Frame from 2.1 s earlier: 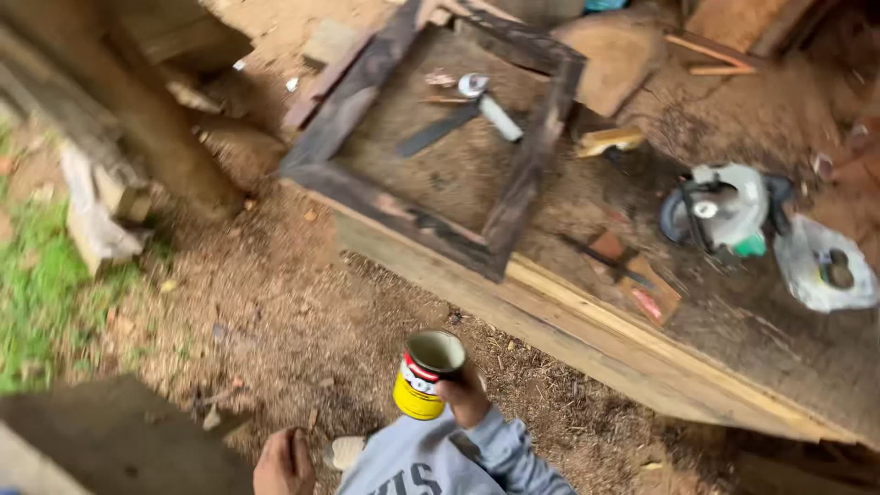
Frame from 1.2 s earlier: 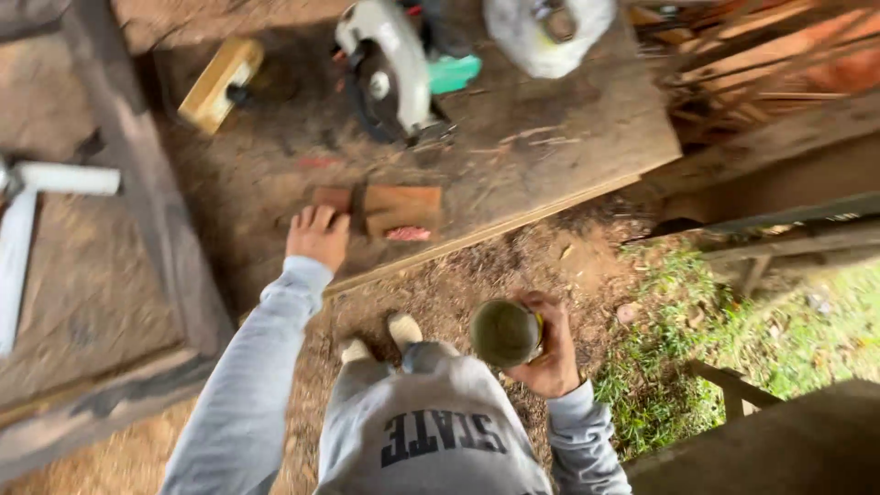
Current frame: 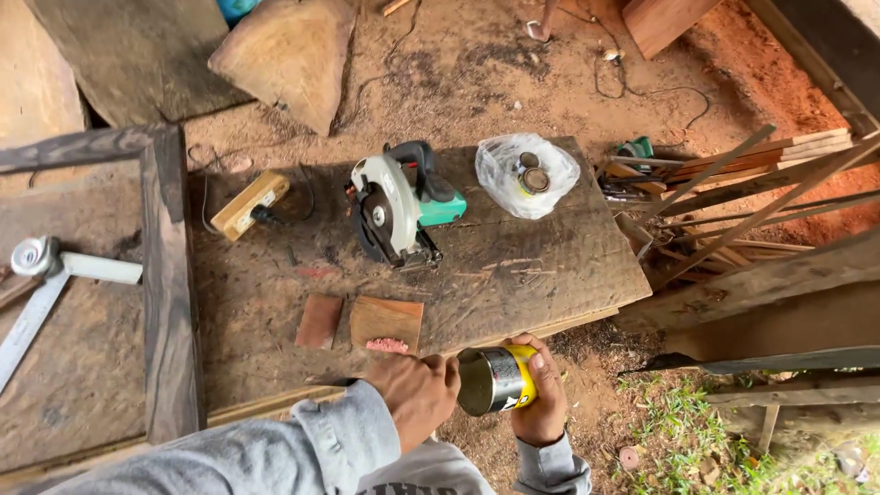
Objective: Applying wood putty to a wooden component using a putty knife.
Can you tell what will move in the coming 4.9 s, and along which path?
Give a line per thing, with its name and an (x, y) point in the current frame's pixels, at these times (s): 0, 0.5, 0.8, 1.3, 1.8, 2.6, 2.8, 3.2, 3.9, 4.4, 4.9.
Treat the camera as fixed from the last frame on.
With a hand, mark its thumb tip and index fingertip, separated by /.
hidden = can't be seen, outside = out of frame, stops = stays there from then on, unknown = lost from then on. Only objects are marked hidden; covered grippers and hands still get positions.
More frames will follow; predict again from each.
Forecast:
yellow and black epoxy can: (496, 380) (497, 377) (492, 375) (507, 383) (513, 389) (505, 379) (506, 381) (512, 362) (484, 363) (490, 351) (489, 356)
dark-handled putty knife: (406, 374) (394, 392) (395, 397) (418, 394) (415, 406) (379, 407) (392, 423) (402, 409) (385, 407) (397, 401) (409, 395)
left hand: (425, 396)/(447, 358) (416, 410)/(415, 404) (438, 419)/(449, 388) (445, 418)/(452, 385) (448, 433)/(454, 415) (409, 426)/(423, 390) (414, 429)/(437, 413) (439, 417)/(457, 372) (421, 413)/(428, 384) (442, 393)/(444, 349) (447, 403)/(442, 380)
right hand: (540, 358)/(518, 339) (546, 362)/(521, 331) (542, 358)/(517, 331) (555, 371)/(529, 341) (565, 379)/(537, 340) (553, 373)/(529, 336) (558, 376)/(534, 335) (563, 361)/(526, 326) (537, 337)/(485, 317) stops

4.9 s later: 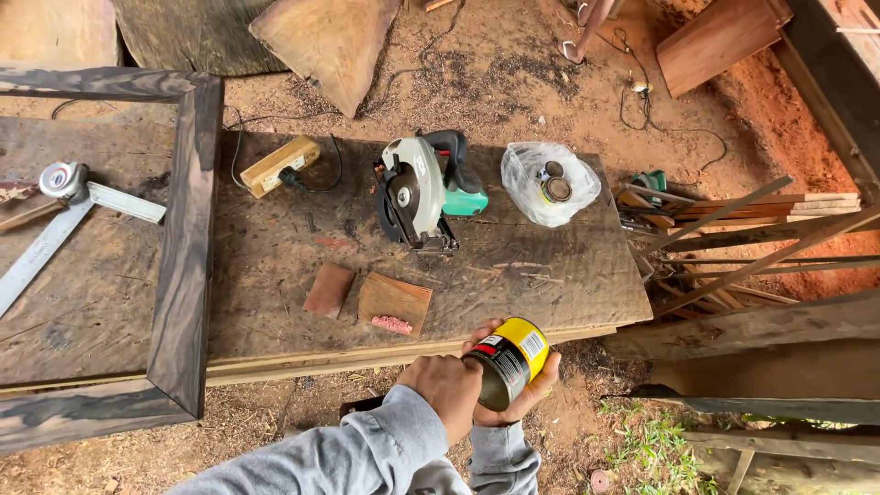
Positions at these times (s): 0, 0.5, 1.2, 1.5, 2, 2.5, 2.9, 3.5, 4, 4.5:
yellow and black epoxy can: (505, 362) (510, 355) (516, 360) (515, 366) (518, 365) (535, 352) (494, 331) (461, 326) (465, 324) (497, 305)
dark-handled putty knife: (419, 391) (413, 387) (426, 397) (428, 414) (414, 411) (384, 351) (359, 344) (342, 347) (348, 339) (400, 357)
left hand: (460, 402)/(456, 379) (455, 400)/(463, 370) (446, 412)/(459, 380) (454, 411)/(467, 397) (457, 415)/(476, 380) (381, 382)/(400, 347) (365, 347)/(369, 322) (346, 353)/(359, 321) (355, 345)/(366, 314) (412, 360)/(419, 327)
right hand: (560, 354)/(505, 321) (562, 353)/(514, 316) (575, 355)/(520, 313) (572, 363)/(520, 313) (571, 359)/(510, 321) (582, 340)/(539, 319) (524, 301)/(484, 304) (476, 289)/(435, 304) (487, 291)/(444, 306) (535, 291)/(486, 285)

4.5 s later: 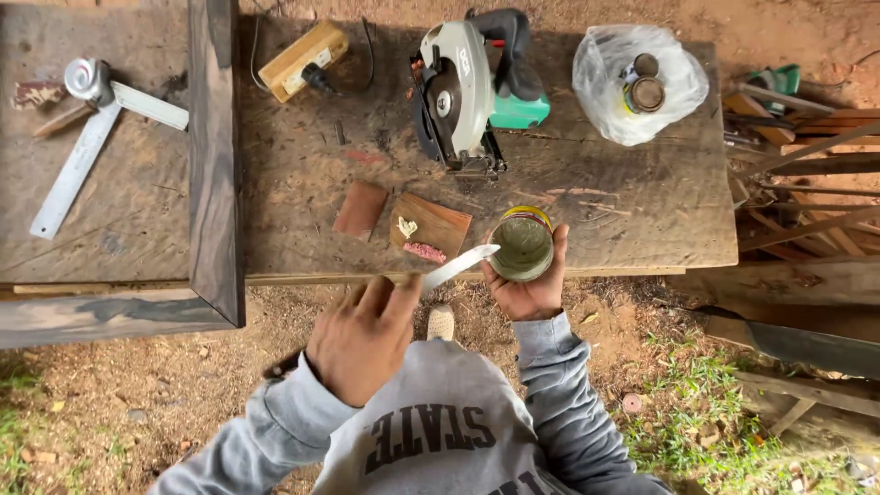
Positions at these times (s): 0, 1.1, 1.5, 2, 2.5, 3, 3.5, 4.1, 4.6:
yellow and black epoxy can: (521, 243) (505, 244) (513, 244) (526, 234) (537, 256) (534, 259) (552, 266) (553, 273) (534, 265)
dark-handled putty knife: (388, 305) (432, 279) (407, 284) (408, 299) (416, 301) (411, 325) (404, 309) (430, 334) (407, 323)
left hand: (403, 309)/(412, 274) (465, 301)/(462, 285) (468, 285)/(464, 259) (447, 309)/(464, 261) (445, 291)/(476, 242) (470, 316)/(497, 272) (452, 308)/(473, 261) (451, 335)/(484, 310) (437, 333)/(466, 279)
right hand: (569, 231)/(513, 218) (561, 237)/(511, 218) (573, 245)/(525, 215) (588, 239)/(550, 204) (602, 252)/(564, 216) (595, 249)/(558, 219) (621, 269)/(566, 218) (624, 278)/(546, 222) (608, 262)/(531, 221)

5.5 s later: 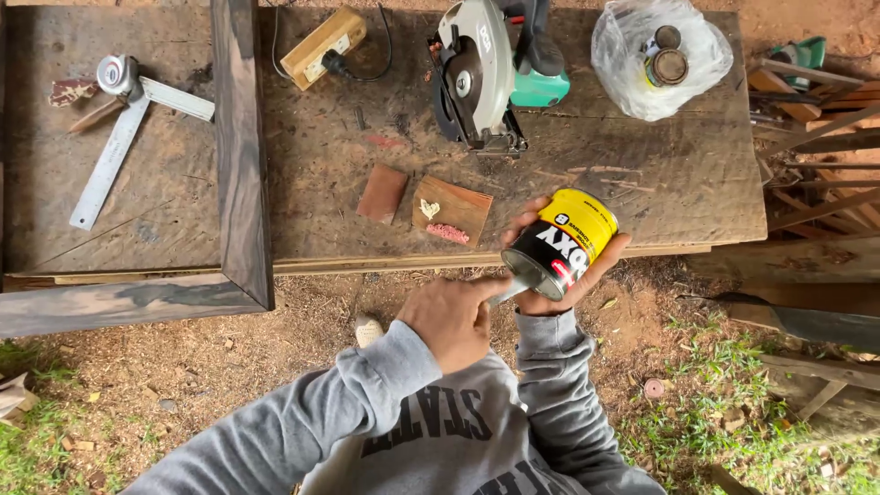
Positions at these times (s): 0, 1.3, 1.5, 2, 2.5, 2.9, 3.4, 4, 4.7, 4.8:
yellow and black epoxy can: (560, 243) (552, 236) (547, 237) (535, 238) (531, 241) (527, 246) (532, 241) (523, 250) (555, 249) (572, 250)
dark-handled putty knife: (461, 308) (444, 294) (453, 280) (452, 282) (458, 274) (436, 284) (449, 282) (463, 289) (480, 294) (470, 294)
left hand: (480, 313)/(507, 283) (490, 306)/(494, 282) (485, 271)/(494, 226) (495, 293)/(494, 278) (491, 274)/(498, 233) (474, 291)/(480, 273) (482, 279)/(476, 244) (493, 299)/(504, 276) (485, 298)/(503, 272) (477, 298)/(492, 272)
right hand: (633, 239)/(559, 198) (610, 227)/(560, 197) (600, 227)/(552, 204) (590, 225)/(543, 204) (583, 222)/(536, 212) (582, 225)/(532, 210) (583, 233)/(536, 205) (577, 245)/(514, 220) (608, 252)/(556, 217) (624, 255)/(572, 219)

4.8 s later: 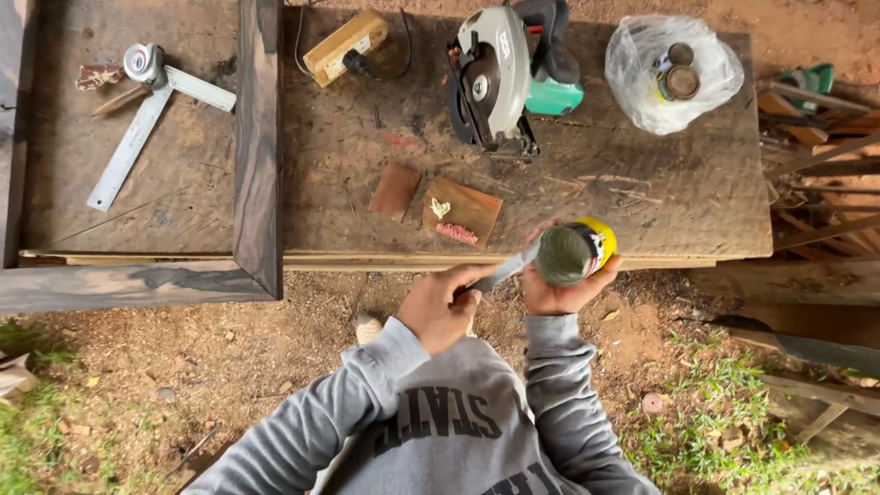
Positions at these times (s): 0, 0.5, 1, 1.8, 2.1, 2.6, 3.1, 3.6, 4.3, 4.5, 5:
yellow and black epoxy can: (573, 252) (562, 248) (563, 249) (567, 240) (549, 241) (546, 237) (553, 236) (540, 238) stops
dark-handled putty knife: (470, 290) (471, 305) (462, 310) (408, 267) (383, 249) (405, 257) (425, 256) (469, 258) (485, 246) (471, 256) (489, 247)
left hand: (477, 295)/(493, 269) (490, 315)/(514, 259) (506, 318)/(516, 278) (411, 279)/(423, 247) (401, 251)/(409, 219) (421, 263)/(432, 232) (428, 258)/(440, 230) (512, 269)/(512, 243) (504, 275)/(525, 242) (500, 277)/(499, 250) (495, 281)/(497, 256)
right hand: (625, 258)/(575, 220) (610, 239)/(543, 215) (621, 244)/(554, 211) (619, 231)/(559, 212) (596, 229)/(543, 214) (592, 221)/(539, 211) (592, 226)/(539, 215) (588, 226)/(532, 224) (580, 221)/(518, 218) (586, 222)/(524, 218) (585, 224)/(507, 221)

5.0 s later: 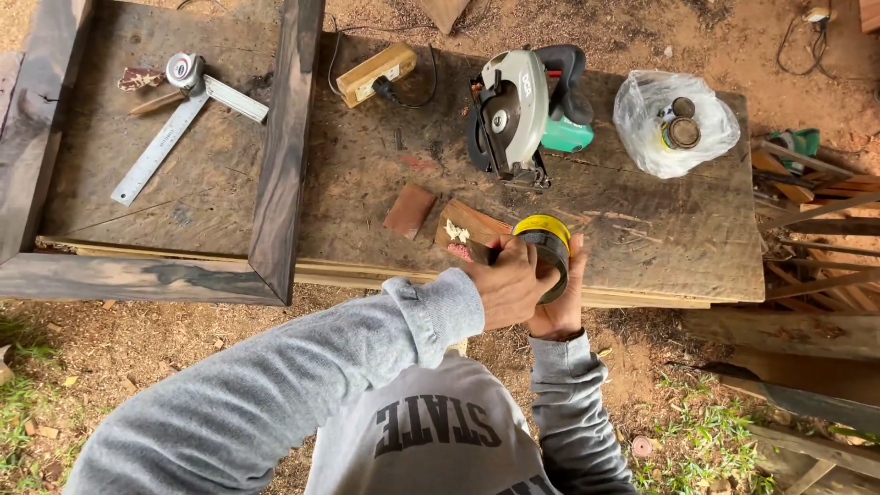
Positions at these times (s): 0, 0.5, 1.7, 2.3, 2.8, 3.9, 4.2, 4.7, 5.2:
yellow and black epoxy can: (542, 253) (538, 253) (562, 253) (555, 263) stops
dark-handled putty knife: (498, 260) (469, 275) (420, 273) (413, 263) (435, 267) (412, 286) (408, 287) (418, 277) (423, 282)
left hand: (502, 292)/(505, 269) (513, 289)/(510, 261) (417, 284)/(440, 255) (434, 263)/(439, 242) (453, 269)/(449, 264) (410, 285)/(408, 289) (406, 289)/(405, 287) (417, 286)/(417, 261) (424, 294)/(421, 267)
right hand: (590, 242)/(516, 238) (586, 245)/(531, 242) (612, 245)/(566, 225) (603, 255)/(560, 239) (611, 259)/(567, 240) (608, 256)/(562, 239) stops

